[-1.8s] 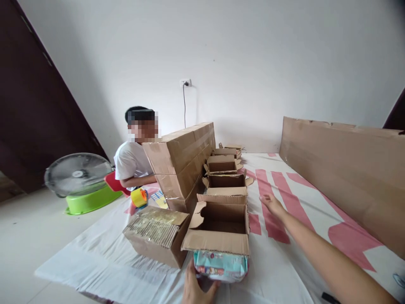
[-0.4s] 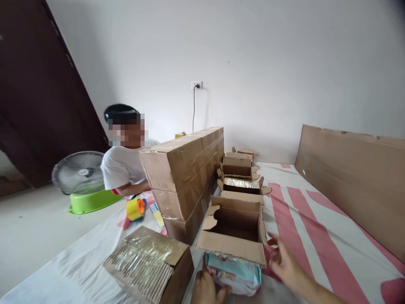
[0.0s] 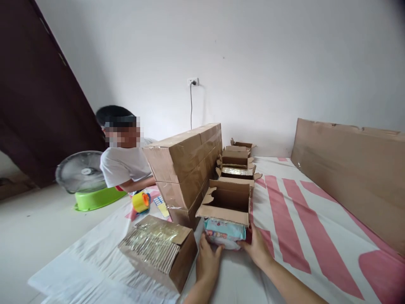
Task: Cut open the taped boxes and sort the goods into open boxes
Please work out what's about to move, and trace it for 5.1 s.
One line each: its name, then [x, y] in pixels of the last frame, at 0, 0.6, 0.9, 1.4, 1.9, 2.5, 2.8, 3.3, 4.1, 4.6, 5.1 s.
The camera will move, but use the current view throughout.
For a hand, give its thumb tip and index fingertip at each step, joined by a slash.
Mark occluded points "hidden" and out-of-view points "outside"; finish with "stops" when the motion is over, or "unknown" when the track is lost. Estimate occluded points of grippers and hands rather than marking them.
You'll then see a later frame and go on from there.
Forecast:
small cardboard box with taped corrugated top: [159, 251] [159, 251] [159, 251] [163, 253] outside outside outside outside stops
left hand: [218, 244]/[204, 232] [220, 245]/[212, 227] [231, 283]/[230, 257] [147, 229]/[143, 241] outside/[220, 276] outside outside outside outside stops
right hand: [239, 240]/[245, 219] [235, 258]/[233, 242] outside/[240, 280] outside/[248, 298] outside/[302, 296] outside outside outside outside outside outside

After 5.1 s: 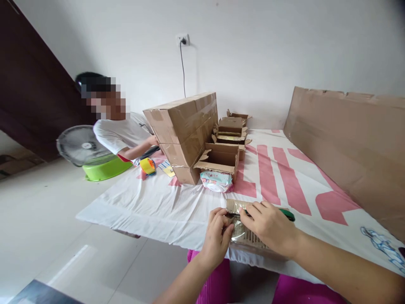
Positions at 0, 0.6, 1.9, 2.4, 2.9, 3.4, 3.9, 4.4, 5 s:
small cardboard box with taped corrugated top: [254, 229] [257, 231] [268, 241] [268, 240] [267, 236] [265, 234] [273, 238] [274, 240] [277, 246]
green and black utility knife: [266, 215] [273, 220] [286, 232] [296, 233] [296, 228] [280, 222] [306, 232] [304, 233] [331, 244]
left hand: [230, 224]/[230, 229] [233, 223]/[232, 229] [238, 229]/[241, 233] [239, 227]/[242, 230] [239, 224]/[243, 227] [237, 221]/[239, 225] [243, 223]/[243, 222] [247, 234]/[247, 217] [251, 233]/[246, 218]
right hand: [249, 215]/[241, 212] [257, 219]/[248, 215] [267, 229]/[260, 228] [272, 231]/[264, 227] [277, 221]/[265, 215] [260, 221]/[256, 220] [291, 226]/[281, 226] [280, 227]/[274, 228] [316, 237]/[296, 230]

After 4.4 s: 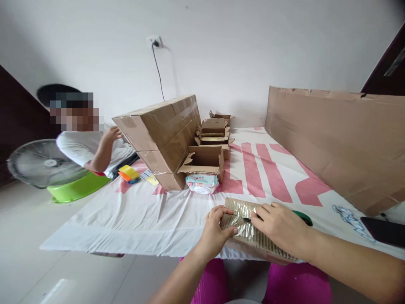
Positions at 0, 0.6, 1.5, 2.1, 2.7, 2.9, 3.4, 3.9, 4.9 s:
small cardboard box with taped corrugated top: [258, 231] [260, 236] [259, 234] [259, 236] [263, 240] [267, 241] [267, 251] [267, 246] [264, 240]
green and black utility knife: [280, 220] [299, 224] [275, 217] [267, 219] [278, 225] [294, 225] [302, 211] [293, 221] hidden
white plastic packet: hidden hidden hidden hidden hidden hidden [263, 234] [265, 236] [260, 224]
left hand: [233, 231]/[232, 214] [237, 228]/[231, 215] [237, 227]/[226, 215] [239, 228]/[228, 217] [240, 226]/[233, 217] [235, 226]/[235, 218] [240, 254]/[244, 257] [244, 259]/[247, 256] [231, 215]/[233, 209]
right hand: [261, 218]/[256, 220] [290, 221]/[273, 218] [263, 214]/[249, 208] [251, 218]/[244, 215] [264, 222]/[255, 223] [281, 220]/[269, 221] [293, 209]/[284, 203] [292, 218]/[287, 215] [295, 229]/[287, 219]

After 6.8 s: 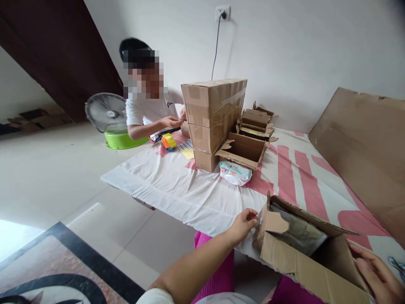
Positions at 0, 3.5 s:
small cardboard box with taped corrugated top: [307, 253] [327, 253]
left hand: [262, 219]/[257, 215] [288, 290]/[281, 286]
right hand: [356, 255]/[349, 247] outside

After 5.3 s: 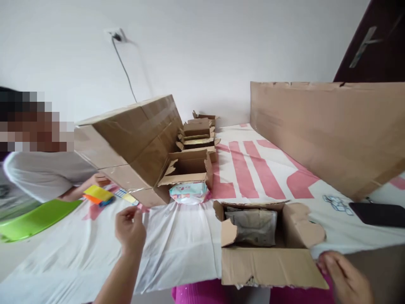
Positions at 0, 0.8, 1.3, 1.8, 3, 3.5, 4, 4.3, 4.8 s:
small cardboard box with taped corrugated top: [266, 242] [259, 238] [262, 240] [263, 244] [183, 215] [174, 219] stops
white plastic packet: [251, 227] [255, 227] [253, 229] [251, 231] [305, 224] [269, 245] [247, 168] [245, 162] [260, 232]
left hand: [138, 208]/[136, 207] [249, 265]/[239, 207] [244, 273]/[238, 208] [243, 276]/[236, 212] [157, 236]/[155, 232] unknown

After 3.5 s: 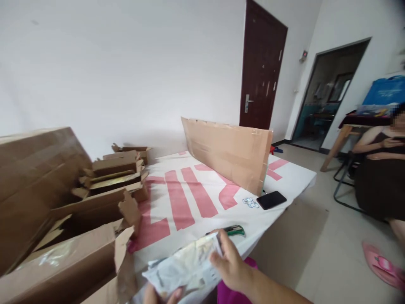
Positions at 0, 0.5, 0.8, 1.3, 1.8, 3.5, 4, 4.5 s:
small cardboard box with taped corrugated top: [70, 270] [70, 270] [70, 270] [70, 270] [70, 270] [70, 270] [25, 276] [78, 248]
white plastic packet: [185, 269] [178, 196] [178, 191] [199, 256] outside [122, 274] [128, 272] [138, 263]
right hand: [209, 256]/[207, 241] [191, 197]/[191, 196] [187, 191]/[187, 190] [202, 260]/[200, 246] outside/[143, 298] outside [152, 273]/[162, 243] [151, 241]/[158, 227]

